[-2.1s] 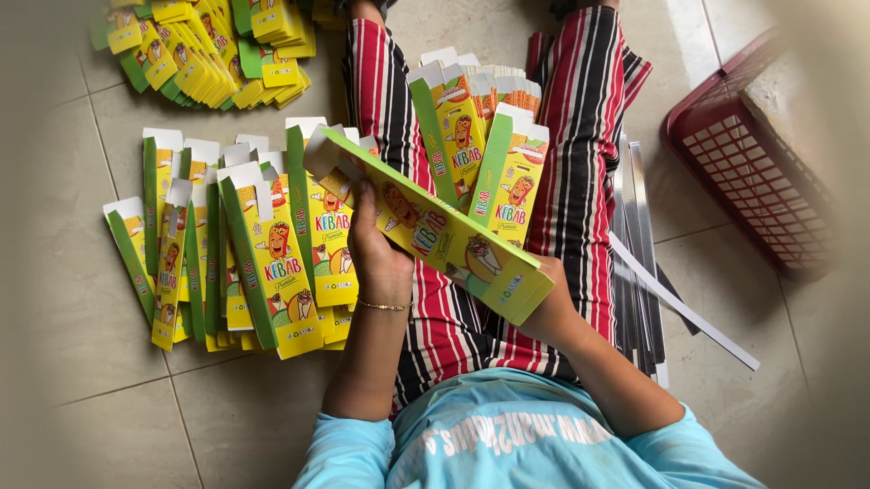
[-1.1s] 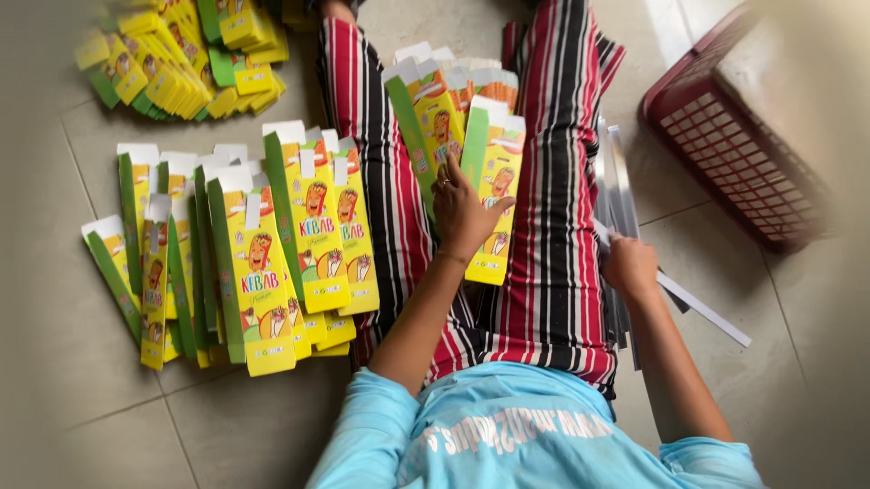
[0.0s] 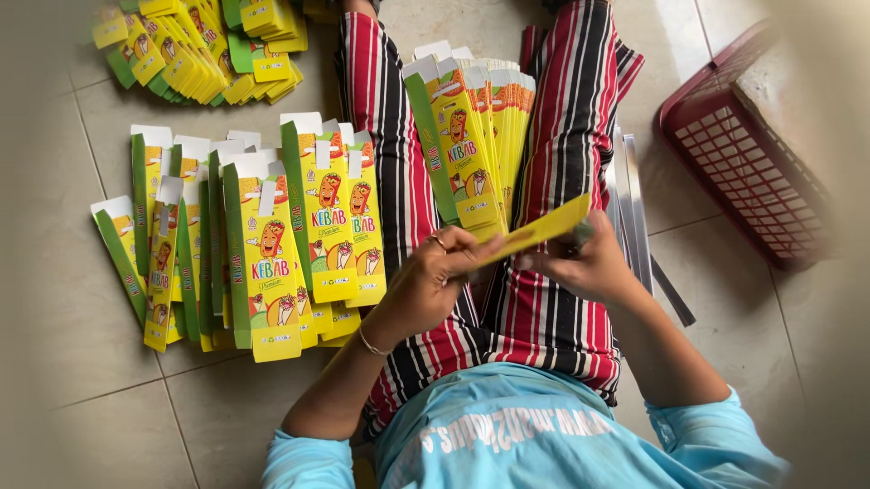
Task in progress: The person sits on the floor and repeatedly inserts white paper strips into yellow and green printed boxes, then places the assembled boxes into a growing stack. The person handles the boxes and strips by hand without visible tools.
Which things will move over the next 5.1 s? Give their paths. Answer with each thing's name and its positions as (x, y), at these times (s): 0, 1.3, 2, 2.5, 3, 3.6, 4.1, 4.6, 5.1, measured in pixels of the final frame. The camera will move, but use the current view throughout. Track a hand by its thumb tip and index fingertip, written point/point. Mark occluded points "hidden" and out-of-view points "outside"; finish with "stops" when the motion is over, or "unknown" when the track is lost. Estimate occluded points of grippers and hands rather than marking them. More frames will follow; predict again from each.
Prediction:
yellow and green kebab box: (523, 236) (483, 185) (494, 239) (491, 241) (491, 248) (510, 248) (459, 249) (470, 251) (476, 264)
long white and silver paper strip: hidden (540, 275) hidden hidden hidden (486, 333) (518, 240) (519, 205) (590, 160)
left hand: (476, 276)/(503, 231) (482, 237)/(470, 203) (489, 260)/(459, 221) (493, 262)/(459, 221) (488, 269)/(460, 228) (475, 277)/(478, 233) (461, 228)/(460, 196) (478, 243)/(475, 199) (474, 269)/(480, 231)
right hand: (522, 257)/(529, 236) (522, 253)/(511, 291) (508, 267)/(491, 287) (515, 264)/(511, 297) (513, 266)/(502, 294) (515, 224)/(508, 234) (491, 246)/(489, 229) (500, 226)/(502, 218) (588, 166)/(587, 165)

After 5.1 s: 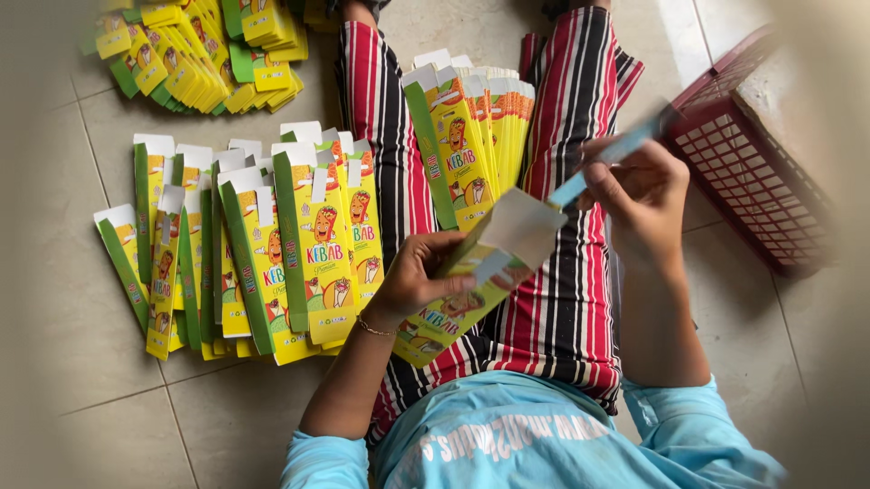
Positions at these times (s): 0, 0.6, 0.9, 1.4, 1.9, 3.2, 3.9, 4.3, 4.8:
yellow and green kebab box: (473, 278) (469, 276) (399, 219) (426, 215) (274, 261) stops
yellow and green kebab box: (451, 151) (451, 151) (451, 151) (451, 151) (451, 151) (520, 251) (459, 195) (483, 242) (498, 267)
long white and silver paper strip: (585, 177) (490, 253) (319, 169) (296, 183) (272, 198) stops
long white and silver paper strip: hidden hidden hidden hidden (624, 193) (618, 183) (524, 279) (522, 298) (521, 313)
left hand: (472, 281)/(479, 242) (463, 264)/(467, 234) (341, 186)/(350, 168) (383, 216)/(397, 193) (393, 236)/(309, 196) (489, 239)/(502, 242) (473, 238)/(454, 201) (489, 263)/(454, 218) (492, 275)/(479, 248)
right hand: (585, 180)/(584, 178) (527, 227)/(523, 230) (493, 282)/(479, 264) (466, 286)/(472, 270) (623, 187)/(635, 185) (550, 207)/(559, 182) (528, 275)/(516, 303) (517, 284)/(507, 314) (535, 279)/(516, 273)

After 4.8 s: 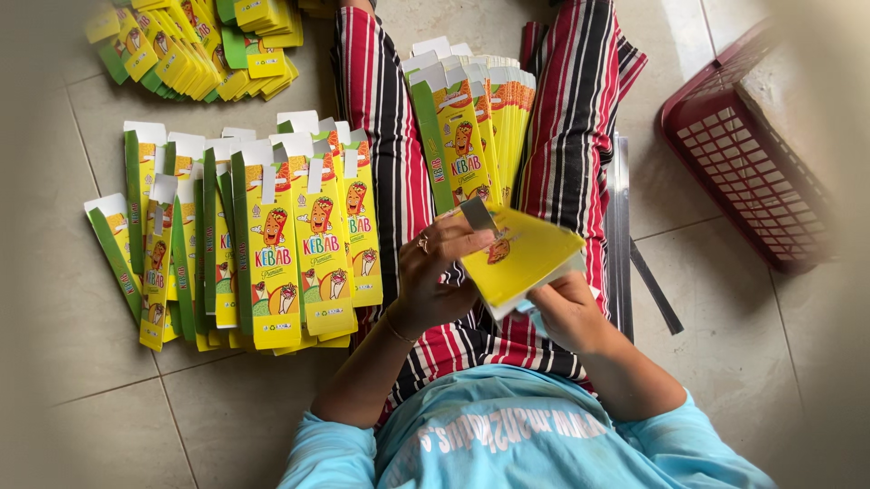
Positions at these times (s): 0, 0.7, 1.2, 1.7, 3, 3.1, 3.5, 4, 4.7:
yellow and green kebab box: (517, 255) (457, 243) (470, 255) (467, 256) (469, 283) (467, 280) (422, 234) (427, 222) (270, 248)
long white and silver paper strip: (523, 304) (498, 290) (539, 209) (527, 199) (540, 179) (546, 172) (451, 169) (349, 166) (255, 185)
left hand: (495, 266)/(482, 238) (462, 236)/(455, 193) (483, 252)/(483, 223) (482, 250)/(482, 218) (473, 283)/(485, 250) (472, 282)/(483, 251) (390, 196)/(403, 188) (357, 185)/(367, 168) (383, 210)/(293, 176)
right hand: (537, 271)/(519, 264) (514, 235)/(518, 203) (507, 223)/(507, 217) (517, 216)/(513, 211) (532, 214)/(526, 217) (534, 199)/(530, 204) (522, 206)/(502, 203) (472, 282)/(476, 253) (614, 197)/(632, 195)

